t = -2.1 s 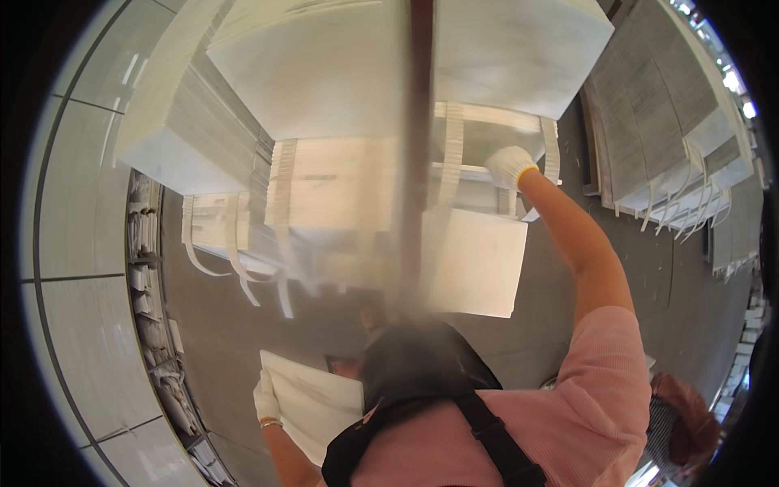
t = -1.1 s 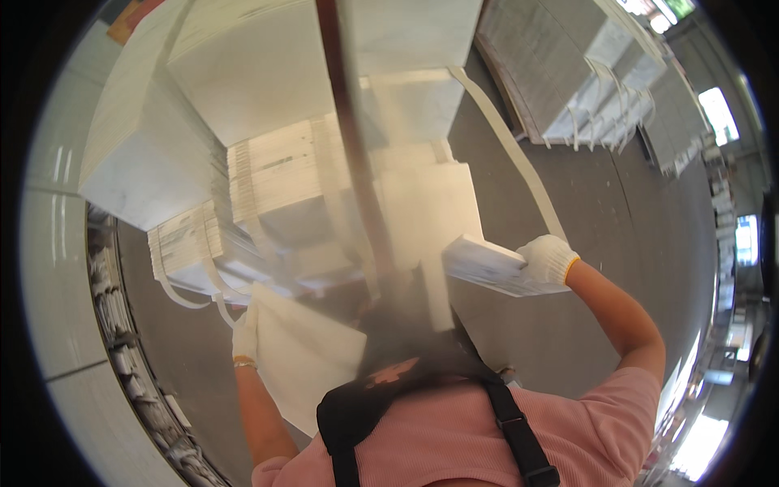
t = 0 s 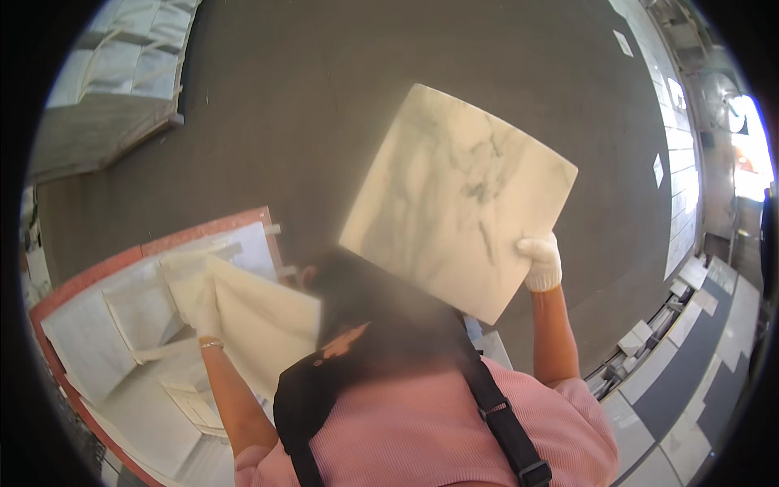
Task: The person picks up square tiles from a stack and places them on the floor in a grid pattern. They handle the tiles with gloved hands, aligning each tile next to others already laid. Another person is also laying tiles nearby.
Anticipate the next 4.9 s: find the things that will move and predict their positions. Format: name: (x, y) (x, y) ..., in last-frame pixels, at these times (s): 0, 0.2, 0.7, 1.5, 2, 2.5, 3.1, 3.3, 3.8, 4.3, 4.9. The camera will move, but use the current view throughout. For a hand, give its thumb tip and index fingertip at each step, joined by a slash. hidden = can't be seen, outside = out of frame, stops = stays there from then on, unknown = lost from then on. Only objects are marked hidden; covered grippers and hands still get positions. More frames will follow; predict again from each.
white marble tile with a faint streak: (263, 326) (259, 292) (241, 165) (241, 157) (254, 222) (213, 255) (224, 197) (230, 186) (190, 188) (156, 204) (134, 211)
marble tile with dark veins: (458, 201) (465, 200) (461, 171) (458, 154) (428, 84) (277, 56) (228, 15) (203, 23) (133, 61) hidden hidden
left hand: (208, 288)/(216, 288) (206, 238)/(214, 247) (227, 76)/(227, 92) (224, 74)/(225, 90) (194, 173)/(202, 186) (144, 243)/(149, 252) (177, 219)/(192, 231) (185, 217)/(208, 232) (159, 222)/(183, 235) (129, 243)/(153, 244) (117, 253)/(139, 253)
right hand: (518, 242)/(508, 216) (525, 256)/(519, 225) (486, 256)/(507, 223) (486, 240)/(504, 208) (507, 138)/(499, 101) (356, 48)/(342, 28) outside outside (147, 22)/(144, 31) unknown

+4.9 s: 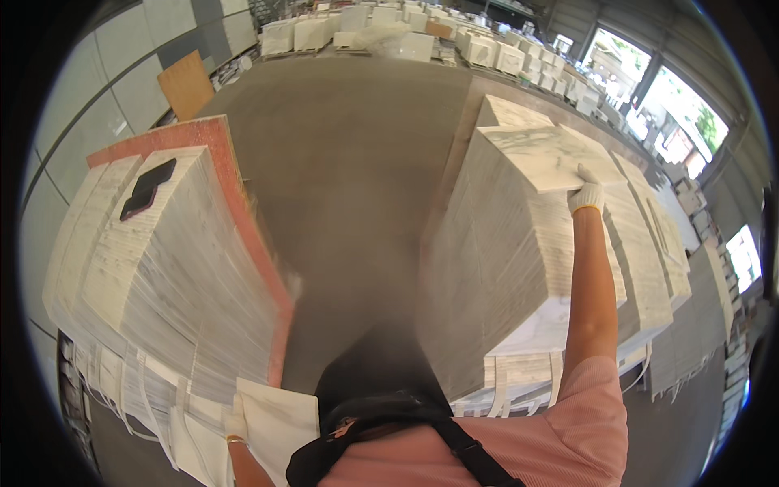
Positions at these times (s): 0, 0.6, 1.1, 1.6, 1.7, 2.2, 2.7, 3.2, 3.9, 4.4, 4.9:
white marble tile with a faint streak: (278, 426) (290, 420) (295, 457) outside outside outside outside outside outside outside (162, 475)
left hand: (235, 395)/(237, 406) (244, 402)/(246, 412) (253, 452)/(256, 452) outside outside outside outside outside outside outside (143, 461)/(145, 460)
right hand: (581, 165)/(584, 161) (574, 179)/(579, 173) (522, 138)/(517, 144) (322, 271)/(329, 269) (316, 288)/(324, 285) (313, 361)/(315, 361) (292, 420)/(296, 417) (296, 446)/(300, 445) outside outside (194, 441)/(193, 439)

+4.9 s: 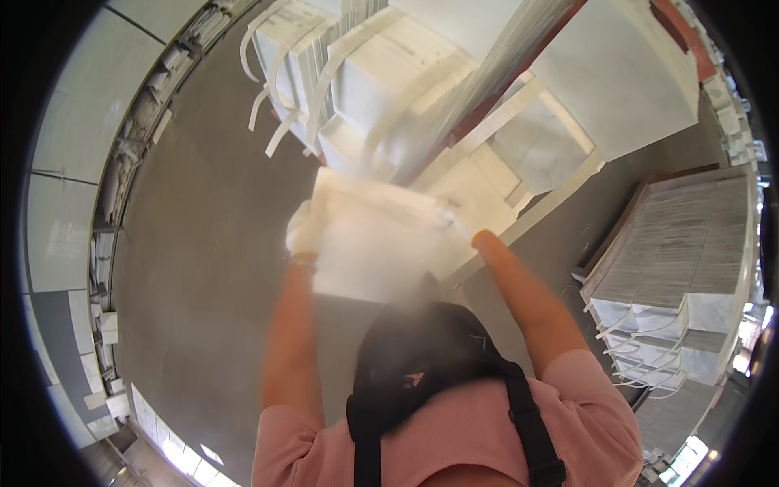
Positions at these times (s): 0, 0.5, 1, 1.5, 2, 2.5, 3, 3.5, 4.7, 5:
white marble tile with a faint streak: (375, 241) (449, 233) (470, 238) (461, 243) stops
plain white marble tile: outside outside outside outside outside outside outside outside outside (411, 17)
left hand: (321, 207)/(319, 205) (427, 202)/(422, 201) (452, 198)/(443, 197) (419, 228)/(414, 224) (307, 315)/(306, 314) (290, 315)/(294, 316) (226, 218)/(230, 221) (252, 85)/(259, 86) outside outside
right hand: (442, 206)/(435, 202) (507, 228)/(505, 227) (514, 238)/(517, 237) (507, 259)/(524, 251) (492, 304)/(499, 293) (471, 294)/(477, 285) (429, 281)/(444, 269) (466, 199)/(487, 187) outside/(550, 10) (476, 29)/(501, 40)

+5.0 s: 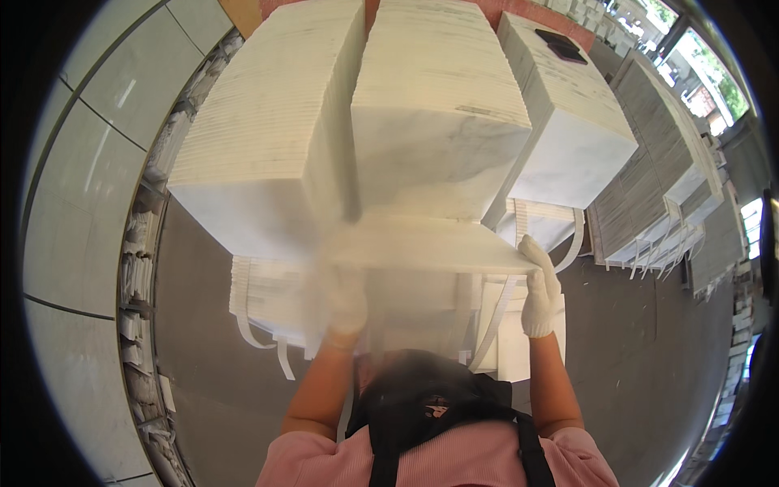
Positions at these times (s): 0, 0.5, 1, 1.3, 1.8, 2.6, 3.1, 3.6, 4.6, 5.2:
plain white marble tile: (432, 250) (432, 244) (425, 242) (431, 240) (431, 240) (433, 173) (441, 174) stops
marble tile with a broad gray patch: (432, 161) (420, 163) (410, 161) (424, 190) (535, 190) (589, 388) (573, 390) (555, 416) (565, 426) (540, 373)
left hand: (350, 258)/(344, 232) (356, 257)/(348, 235) (363, 256)/(351, 235) (367, 255)/(354, 234) (366, 242)/(361, 231) (367, 125)/(340, 117) (491, 362)/(494, 367) (551, 371)/(551, 367) (593, 376)/(593, 368) (572, 290)/(563, 285)
right hand: (535, 265)/(530, 239) (477, 137)/(465, 111) (468, 136)/(466, 116) (463, 205)/(476, 185) (596, 203)/(600, 181) (620, 414)/(627, 398) (604, 431)/(607, 408) (587, 440)/(574, 425) (576, 471)/(566, 446) (519, 428)/(506, 413)

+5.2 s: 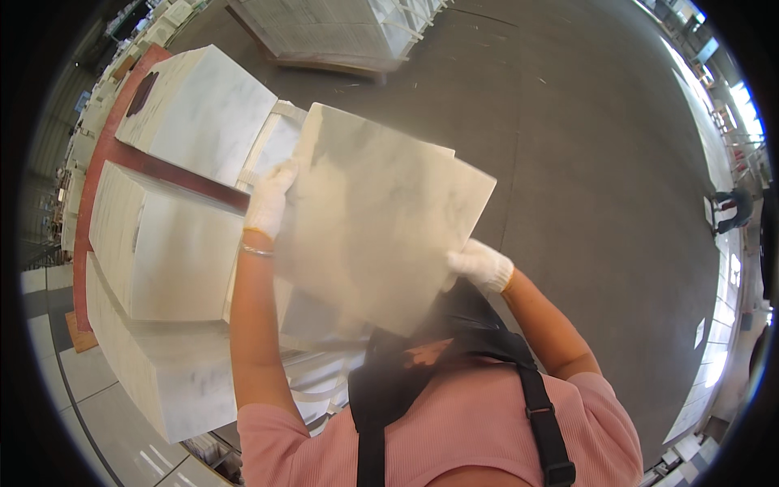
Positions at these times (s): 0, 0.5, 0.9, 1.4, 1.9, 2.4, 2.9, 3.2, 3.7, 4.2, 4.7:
white marble tile with a faint streak: (404, 181) (404, 181) (404, 181) (408, 196) (404, 178) (544, 225) (552, 375) (543, 391) (581, 371) (612, 346) (666, 310)
marble tile with a broad gray patch: (380, 217) (324, 292) (363, 332) (378, 348) (368, 326) (387, 298) (486, 257) (567, 268) (639, 241) (670, 223) (694, 208)
left hand: (292, 165)/(299, 165) (242, 258)/(251, 259) (280, 316)/(284, 320) (292, 343)/(302, 350) (284, 315)/(288, 324) (337, 245)/(333, 251) (489, 190)/(474, 193) (588, 215)/(572, 211) (660, 216)/(648, 209) (686, 208)/(677, 202) (704, 191)/(697, 187)
right hand: (445, 259)/(430, 261) (391, 332)/(397, 334) (434, 206)/(434, 211) (429, 203)/(429, 209) (416, 181)/(413, 180) (548, 246)/(552, 240) (550, 384)/(550, 384) (535, 410)/(531, 411) (569, 387)/(566, 386) (608, 355)/(603, 358) (664, 320)/(661, 322)

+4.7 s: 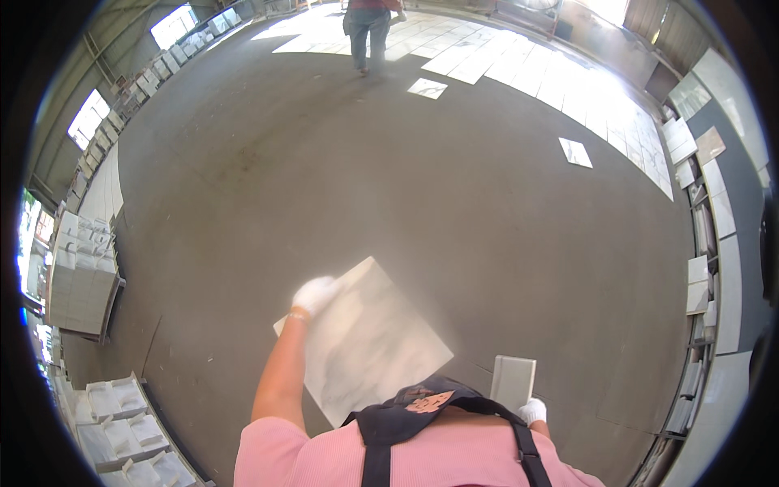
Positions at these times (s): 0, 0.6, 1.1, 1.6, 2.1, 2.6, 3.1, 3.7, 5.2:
white marble tile with a faint streak: (512, 385) (505, 292) (510, 178) (509, 149) (497, 134) (499, 86) (490, 83) (489, 75) (485, 62)
marble tile with a broad gray patch: (363, 345) (377, 200) (395, 126) (405, 82) (416, 63) (424, 45) (423, 39) (419, 43) (425, 38)
left hand: (339, 283)/(334, 289) (362, 152)/(355, 162) (377, 90)/(373, 102) (399, 57)/(394, 66) (402, 43)/(398, 50) (415, 30)/(411, 36) (416, 27)/(411, 33) (404, 28)/(402, 34) (409, 30)/(408, 36)
right hand: (518, 410)/(520, 407) (498, 317)/(504, 319) (521, 196)/(523, 200) (509, 163)/(512, 167) (504, 137)/(506, 142) (504, 93)/(505, 94) (494, 86)/(495, 88) (497, 75)/(498, 80) (494, 64)/(495, 67)

